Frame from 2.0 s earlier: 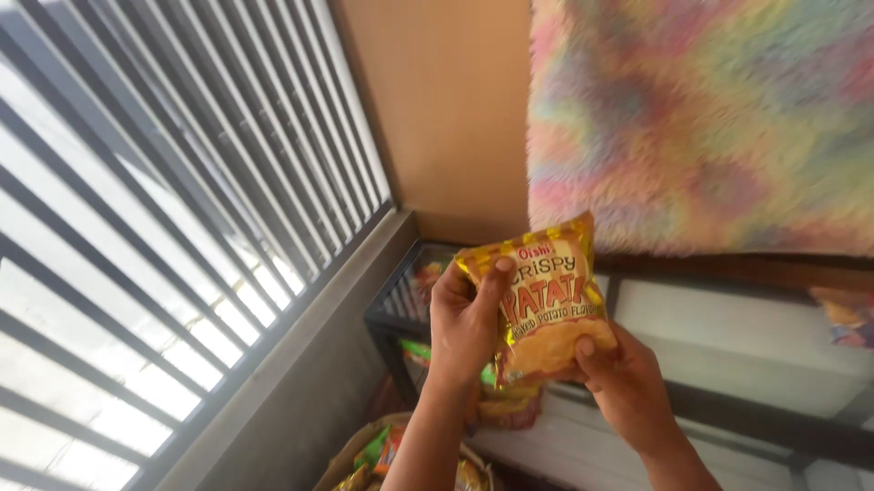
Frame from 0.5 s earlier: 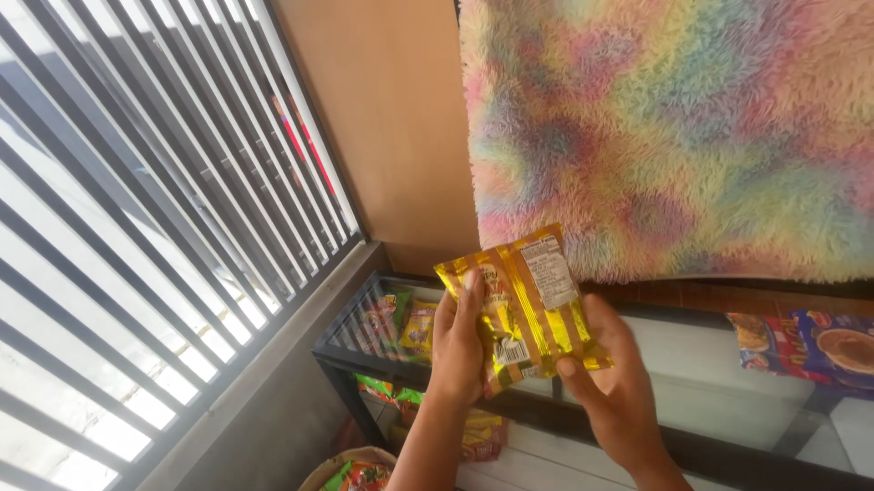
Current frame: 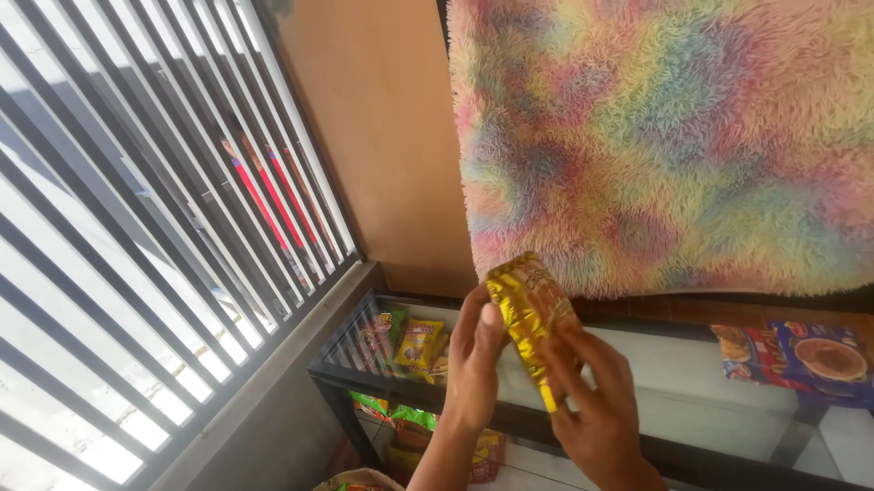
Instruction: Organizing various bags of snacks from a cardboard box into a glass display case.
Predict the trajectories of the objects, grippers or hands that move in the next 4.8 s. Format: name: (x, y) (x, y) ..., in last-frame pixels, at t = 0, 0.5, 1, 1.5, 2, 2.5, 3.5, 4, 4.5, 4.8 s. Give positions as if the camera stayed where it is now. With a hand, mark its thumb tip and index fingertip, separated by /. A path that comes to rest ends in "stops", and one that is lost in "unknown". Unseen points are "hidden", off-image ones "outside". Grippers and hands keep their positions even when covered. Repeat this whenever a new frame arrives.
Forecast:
gold Oishi Crispy Patata bag: (533, 325) (527, 332) (532, 327) (488, 390) (464, 478) (429, 478) (417, 353) (446, 341) (427, 337) (418, 331)
left hand: (488, 307)/(503, 281) (478, 282)/(497, 285) (487, 311)/(472, 297) (458, 363)/(455, 337) (430, 471)/(428, 467) (415, 454)/(408, 448) (404, 376)/(387, 364) (433, 369)/(424, 351) (419, 360)/(405, 343) (417, 352)/(410, 332)
right hand: (547, 382)/(550, 340) (560, 373)/(551, 342) (552, 380)/(568, 332) (492, 450)/(493, 381) (479, 489)/(474, 481) (447, 479)/(449, 469) (424, 371)/(439, 358) (457, 355)/(469, 344) (431, 351)/(444, 335) (425, 347)/(434, 330)

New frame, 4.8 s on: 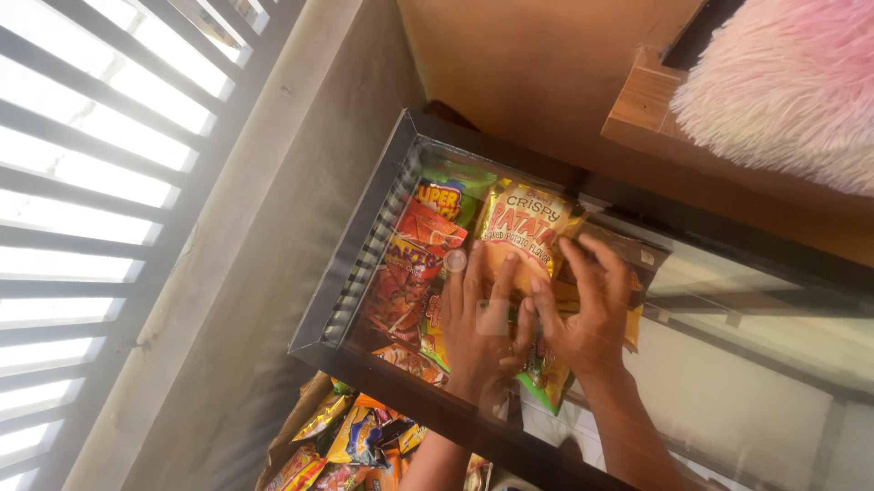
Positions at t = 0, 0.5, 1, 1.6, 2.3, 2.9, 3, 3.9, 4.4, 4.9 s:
gold Oishi Crispy Patata bag: (522, 237) (513, 235) (517, 235) (519, 245) (482, 271) (482, 271) (482, 271) (482, 271) (482, 271) hidden
pale yellow Oishi Cracklings bag: hidden hidden hidden hidden hidden outside outside (438, 487) outside hidden
left hand: (524, 297)/(510, 253) (522, 295)/(504, 253) (521, 297)/(496, 257) (529, 299)/(506, 258) (480, 429)/(456, 403) outside outside outside/(396, 482) outside unknown
right hand: (539, 280)/(565, 243) (544, 270)/(554, 232) (537, 274)/(542, 242) (542, 282)/(543, 249) (485, 426)/(478, 395) outside/(440, 481) (454, 483)/(443, 469) (447, 478)/(442, 459) outside outside

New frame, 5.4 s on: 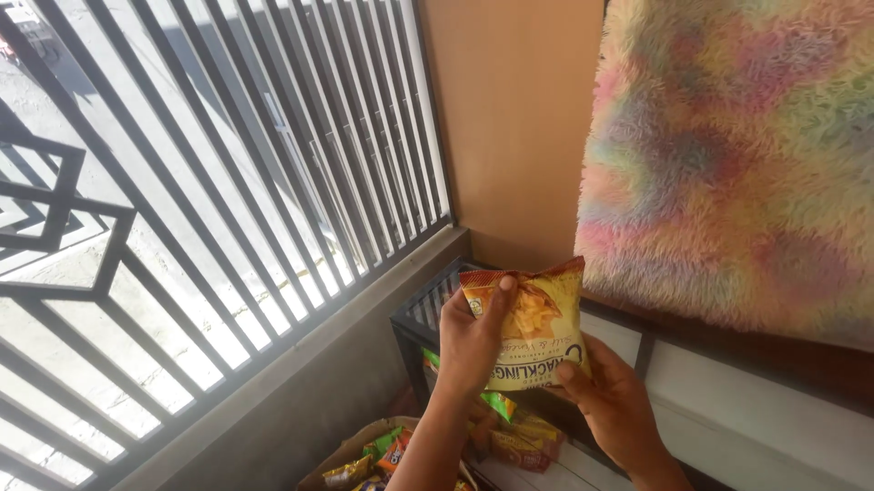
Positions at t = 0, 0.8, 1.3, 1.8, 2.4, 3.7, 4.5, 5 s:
pale yellow Oishi Cracklings bag: (530, 329) (555, 334) (547, 343) (531, 354) (511, 340) (505, 425) (525, 368) (535, 342)
left hand: (507, 282)/(516, 289) (524, 283)/(529, 284) (487, 320)/(500, 319) (551, 392)/(528, 347) (509, 378)/(508, 346) (491, 425)/(488, 420) (510, 363)/(502, 340) (521, 366)/(514, 341)
right hand: (570, 366)/(557, 333) (597, 348)/(586, 350) (598, 316)/(591, 336) (549, 320)/(558, 271) (553, 393)/(537, 316) (527, 449)/(529, 444) (552, 404)/(564, 403) (547, 374)/(566, 374)

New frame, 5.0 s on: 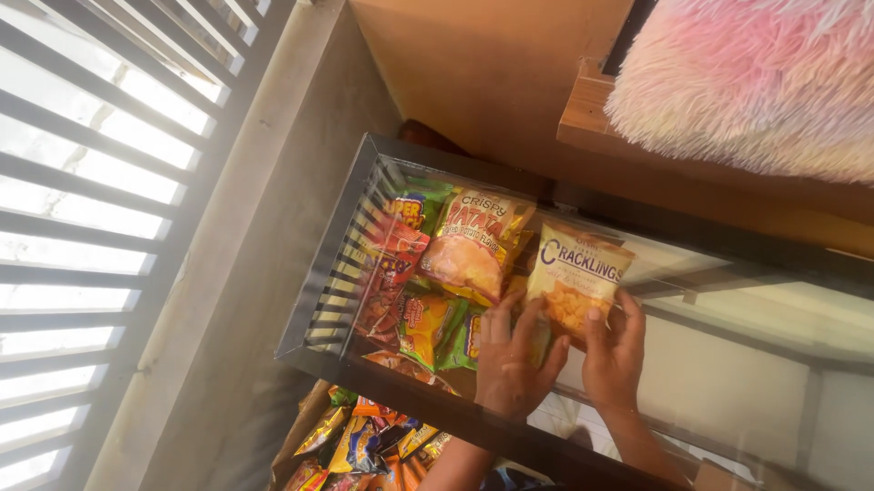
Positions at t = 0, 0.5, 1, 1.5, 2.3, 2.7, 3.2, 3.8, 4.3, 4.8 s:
pale yellow Oishi Cracklings bag: (576, 284) (561, 260) (559, 257) (562, 255) (561, 256) (556, 245) (598, 222) stops
left hand: (563, 340)/(538, 294) (562, 323)/(559, 281) (565, 309)/(560, 274) (565, 312)/(559, 272) (563, 313)/(562, 259) (568, 314)/(556, 262) (499, 480)/(478, 458) outside outside outside
right hand: (595, 315)/(616, 291) (572, 291)/(589, 258) (576, 286)/(590, 254) (575, 289)/(592, 252) (571, 294)/(579, 253) (577, 294)/(598, 257) (503, 482)/(491, 463) outside outside outside

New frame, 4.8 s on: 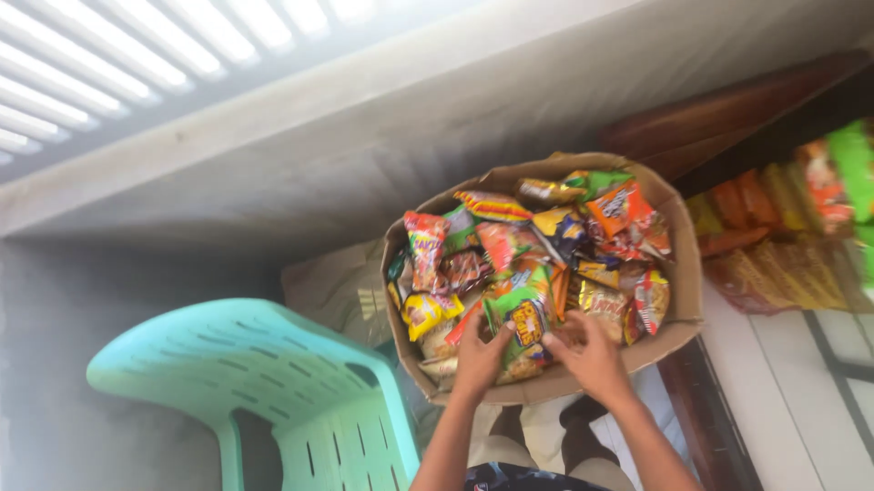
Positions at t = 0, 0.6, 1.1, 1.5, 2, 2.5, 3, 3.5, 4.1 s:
green Super Crunch corn chips bag: (520, 315) outside outside hidden hidden hidden hidden outside outside
left hand: (512, 324)/(501, 307) outside unknown
right hand: (550, 340)/(572, 312) outside outside outside unknown

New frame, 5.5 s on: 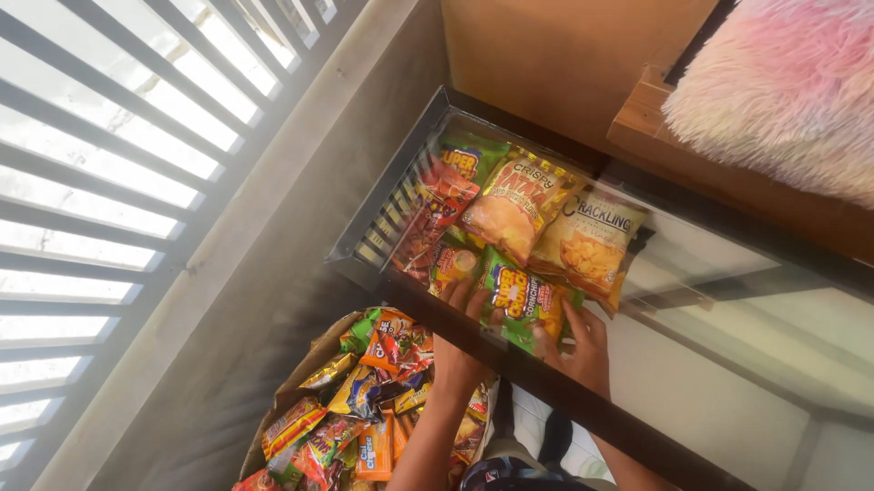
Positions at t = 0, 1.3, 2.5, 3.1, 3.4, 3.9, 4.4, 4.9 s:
green Super Crunch corn chips bag: (526, 300) (543, 305) hidden hidden hidden hidden hidden hidden
left hand: (498, 310)/(486, 290) (545, 294)/(535, 244) outside outside outside outside outside outside
right hand: (537, 333)/(565, 299) (574, 300)/(613, 268) outside/(404, 475) outside outside/(400, 472) (412, 469)/(417, 450) outside/(414, 451) outside

